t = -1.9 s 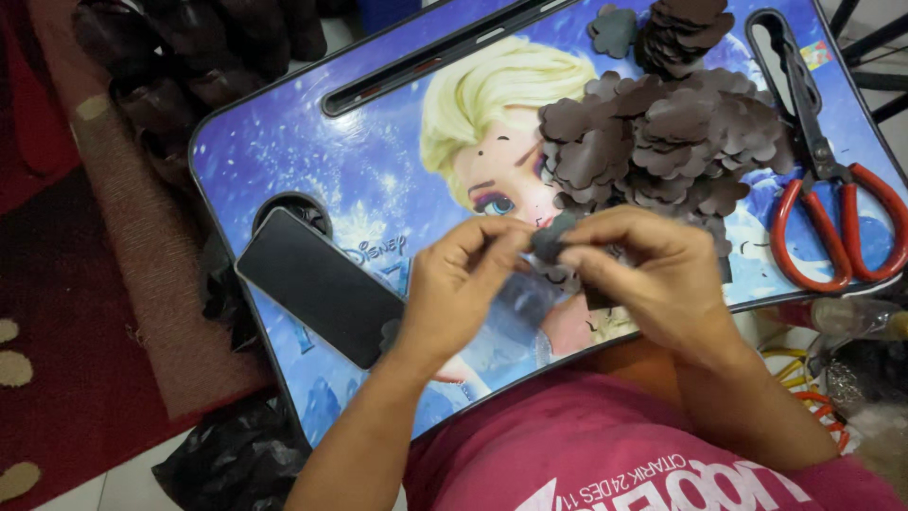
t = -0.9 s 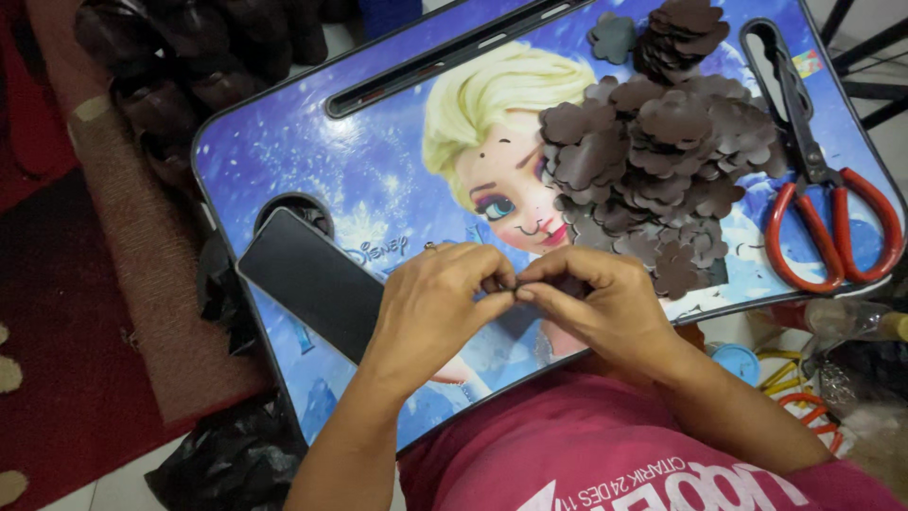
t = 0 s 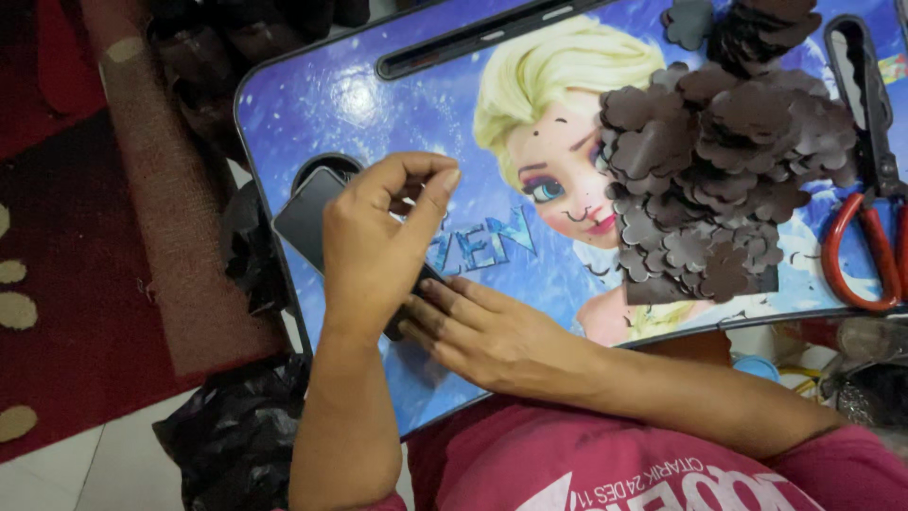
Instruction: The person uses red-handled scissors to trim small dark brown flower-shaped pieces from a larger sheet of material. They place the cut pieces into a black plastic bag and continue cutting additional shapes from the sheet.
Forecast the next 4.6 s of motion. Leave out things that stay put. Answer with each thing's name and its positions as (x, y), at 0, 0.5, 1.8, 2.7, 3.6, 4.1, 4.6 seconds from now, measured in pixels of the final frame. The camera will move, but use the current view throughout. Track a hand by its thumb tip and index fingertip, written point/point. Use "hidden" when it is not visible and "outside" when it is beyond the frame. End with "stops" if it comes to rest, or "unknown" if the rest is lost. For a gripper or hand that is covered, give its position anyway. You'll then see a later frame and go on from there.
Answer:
red-handled scissors: (882, 193) (882, 193) (882, 193) (882, 193) (882, 193) (882, 193) (897, 209)
brown flower cutout: (420, 295) hidden (632, 222) (620, 221) (596, 233) (600, 252) (609, 244)
brown flower cutout: hidden hidden hidden (629, 224) (618, 245) (726, 175) (796, 120)
left hand: (453, 176)/(449, 166) (553, 227)/(549, 195) (606, 227)/(601, 194) (593, 225)/(593, 197) (568, 232)/(575, 198) (568, 262)/(580, 213) (591, 248)/(593, 204)
right hand: (451, 353)/(410, 319) (565, 270)/(552, 249) (672, 217)/(655, 192) (674, 214)/(678, 195) (671, 238)/(669, 212) (807, 192)/(831, 143) outside

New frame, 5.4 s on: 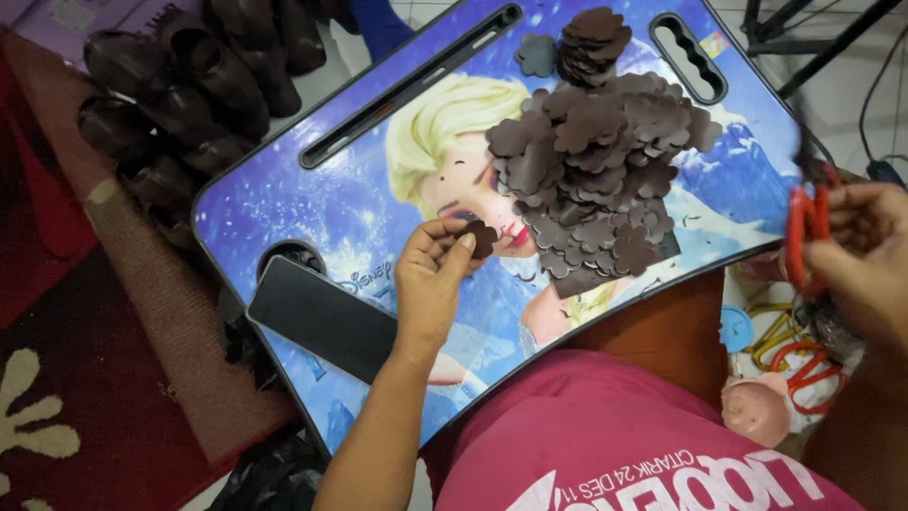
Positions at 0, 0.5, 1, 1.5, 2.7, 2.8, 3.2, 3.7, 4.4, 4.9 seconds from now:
red-handled scissors: (812, 206) (611, 302) (595, 294) (616, 329) (618, 317) (616, 312) (620, 305) (607, 285) (613, 298) (614, 301)
brown flower cutout: (478, 238) (457, 209) (479, 225) (578, 266) (586, 228) (584, 223) (574, 214) (575, 206) (594, 215) (601, 230)
left hand: (467, 239)/(464, 225) (435, 213)/(435, 182) (466, 229)/(457, 204) (572, 280)/(544, 240) (577, 234)/(557, 205) (576, 229)/(553, 201) (568, 219)/(548, 195) (580, 216)/(570, 201) (606, 224)/(589, 206) (612, 240)/(597, 219)
right hand: (800, 243)/(819, 213) (630, 360)/(579, 315) (612, 347)/(561, 287) (675, 400)/(608, 323) (661, 346)/(616, 275) (665, 337)/(623, 274) (670, 302)/(616, 277) (649, 275)/(592, 262) (656, 300)/(600, 220) (660, 312)/(603, 234)

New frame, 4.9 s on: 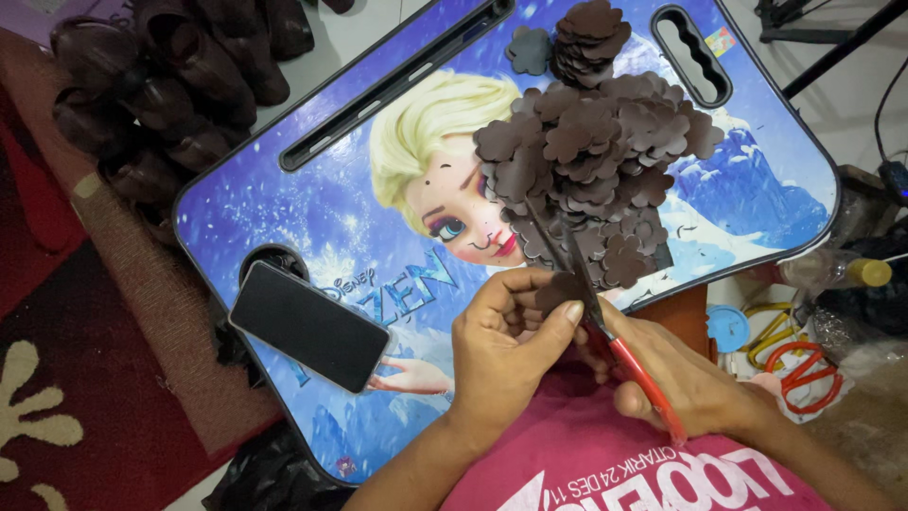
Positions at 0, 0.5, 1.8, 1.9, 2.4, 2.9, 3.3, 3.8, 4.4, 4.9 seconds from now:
red-handled scissors: (597, 321) (596, 329) (753, 150) (751, 148) (731, 168) stops
black plastic bag: (270, 476) (270, 476) (270, 476) (270, 476) (270, 476) (270, 476) (270, 476) (270, 476) (238, 438) (81, 278)
brown flower cutout: (560, 295) (547, 300) (570, 96) (575, 84) hidden hidden hidden hidden hidden hidden
left hand: (571, 309)/(557, 281) (555, 310)/(543, 285) (579, 103)/(564, 86) (583, 94)/(566, 73) (426, 145)/(400, 118) (298, 245)/(285, 230) (154, 343)/(88, 363) (126, 357)/(69, 349) (85, 359)/(28, 372) outside
right hand: (614, 398)/(568, 288) (604, 402)/(563, 306) (779, 117)/(824, 89) (777, 116)/(816, 97) (619, 154)/(638, 120) (443, 267)/(424, 201) (401, 282)/(381, 222) (387, 283)/(370, 225) (400, 285)/(388, 234) (438, 277)/(431, 247)

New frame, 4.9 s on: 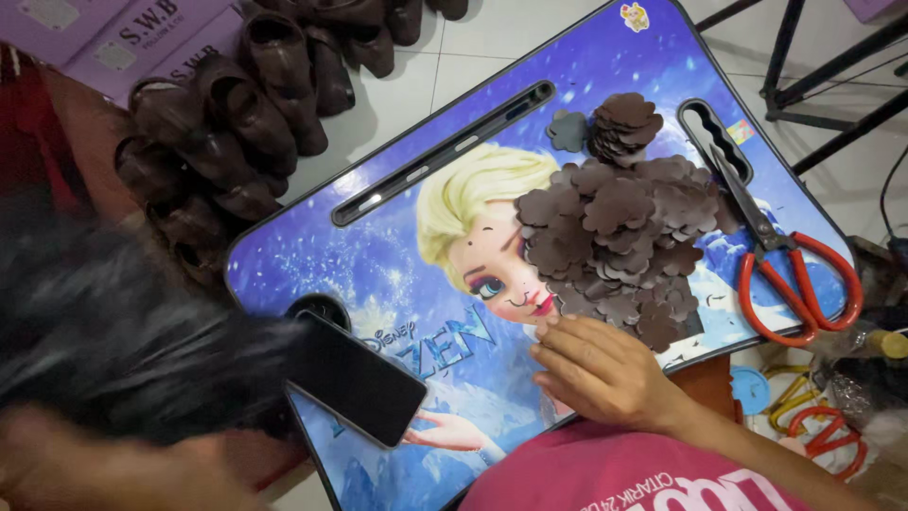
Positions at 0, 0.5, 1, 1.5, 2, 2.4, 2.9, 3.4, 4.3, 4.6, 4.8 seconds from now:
black plastic bag: (135, 334) (432, 184) (494, 222) (474, 278) (513, 297) (539, 324) (452, 265) (449, 246) (433, 260) (434, 256) (439, 254)
stack of brown flower cutouts: (624, 128) (624, 128) (624, 128) (624, 128) (624, 128) (624, 128) (624, 128) (624, 128) (625, 134) (607, 133) (602, 127)
left hand: (64, 369)/(8, 330) (420, 258)/(383, 204) (355, 367)/(361, 312) (295, 359)/(310, 333) (314, 370)/(322, 347) (361, 418)/(357, 368) (285, 335)/(313, 322) (414, 285)/(406, 233) (502, 375)/(475, 339) (493, 354)/(472, 314) (485, 348)/(465, 308)
right hand: (540, 372)/(541, 346) (541, 374)/(604, 240) (614, 240)/(599, 219) (590, 315)/(574, 286) (642, 307)/(616, 291) (693, 254)/(650, 256) (456, 330)/(442, 321) (447, 363)/(434, 287) (605, 127)/(634, 88) (589, 164)/(600, 114) (571, 154)/(592, 102)

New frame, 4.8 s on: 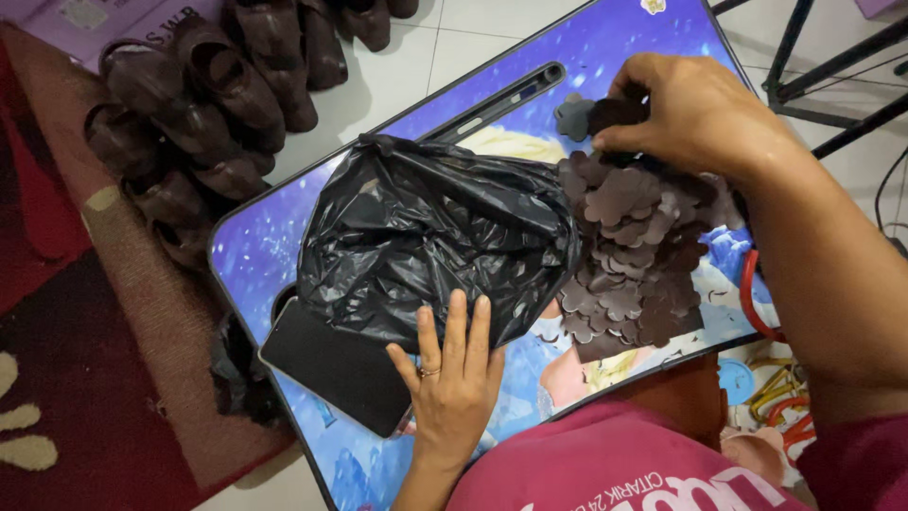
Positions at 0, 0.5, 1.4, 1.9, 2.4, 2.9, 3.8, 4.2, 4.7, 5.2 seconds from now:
black plastic bag: (437, 241) (438, 242) (422, 253) (433, 258) (445, 252) (443, 253) (416, 258) (438, 259) stops
stack of brown flower cutouts: (619, 119) (439, 255) (439, 255) (439, 255) (439, 255) (439, 255) hidden hidden hidden hidden
grey flower cutout: (575, 116) (549, 147) (475, 234) (460, 278) (460, 278) (460, 278) hidden hidden hidden hidden
handful of brown flower cutouts: (627, 202) (627, 202) (627, 205) (626, 207) (629, 203) (667, 190) (432, 269) stops
handful of brown flower cutouts: hidden hidden hidden hidden hidden hidden (653, 189) (681, 188) (680, 196) (680, 159)
left hand: (496, 344)/(478, 304) (484, 336)/(489, 303) (491, 336)/(495, 304) (493, 345)/(496, 315) (504, 342)/(514, 316) (509, 339)/(517, 313) (477, 349)/(481, 316) (505, 340)/(510, 310) (513, 339)/(516, 308) (502, 340)/(506, 310)
right hand: (594, 149)/(617, 95) (516, 111)/(518, 71) (468, 251)/(449, 198) (675, 254)/(598, 204) (681, 249)/(600, 185) (710, 186)/(652, 142) (512, 284)/(472, 228) (675, 200)/(686, 133) (677, 214)/(689, 160) (663, 185)/(689, 124)

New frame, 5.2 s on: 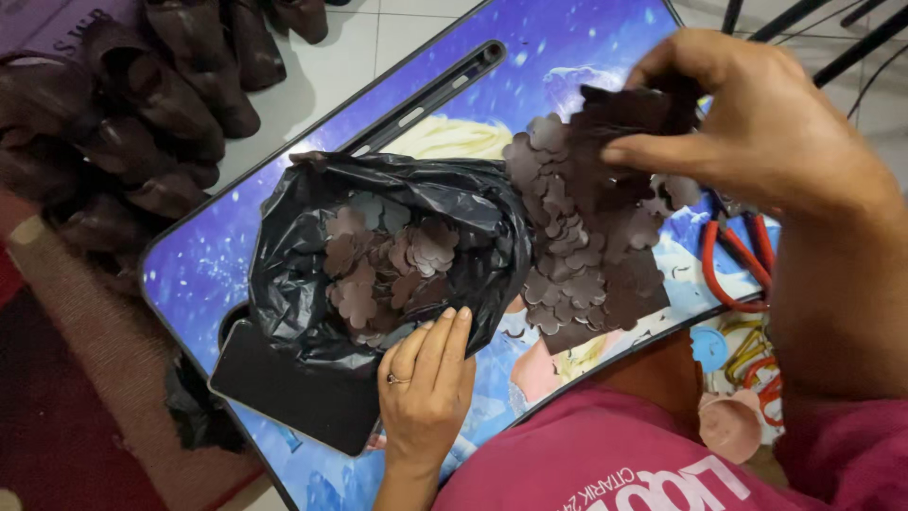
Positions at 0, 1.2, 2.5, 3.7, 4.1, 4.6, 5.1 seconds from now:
black plastic bag: (390, 258) (367, 244) (355, 237) stops
handful of brown flower cutouts: (631, 128) (358, 244) (358, 244) (358, 244) (358, 244) (358, 244) hidden
handful of brown flower cutouts: hidden (554, 190) (554, 190) (536, 194) (566, 165) (417, 179) (292, 283)
left hand: (460, 343)/(460, 311) (500, 329)/(440, 293) (591, 265)/(577, 229) (545, 272)/(479, 197) (533, 261)/(474, 193) (515, 270)/(480, 217) (513, 285)/(483, 238)
right hand: (611, 158)/(633, 87) (615, 213)/(599, 196) (730, 167)/(733, 155) (568, 223)/(473, 183) (553, 193)/(517, 162) (415, 206)/(355, 174) (378, 261)/(267, 230)

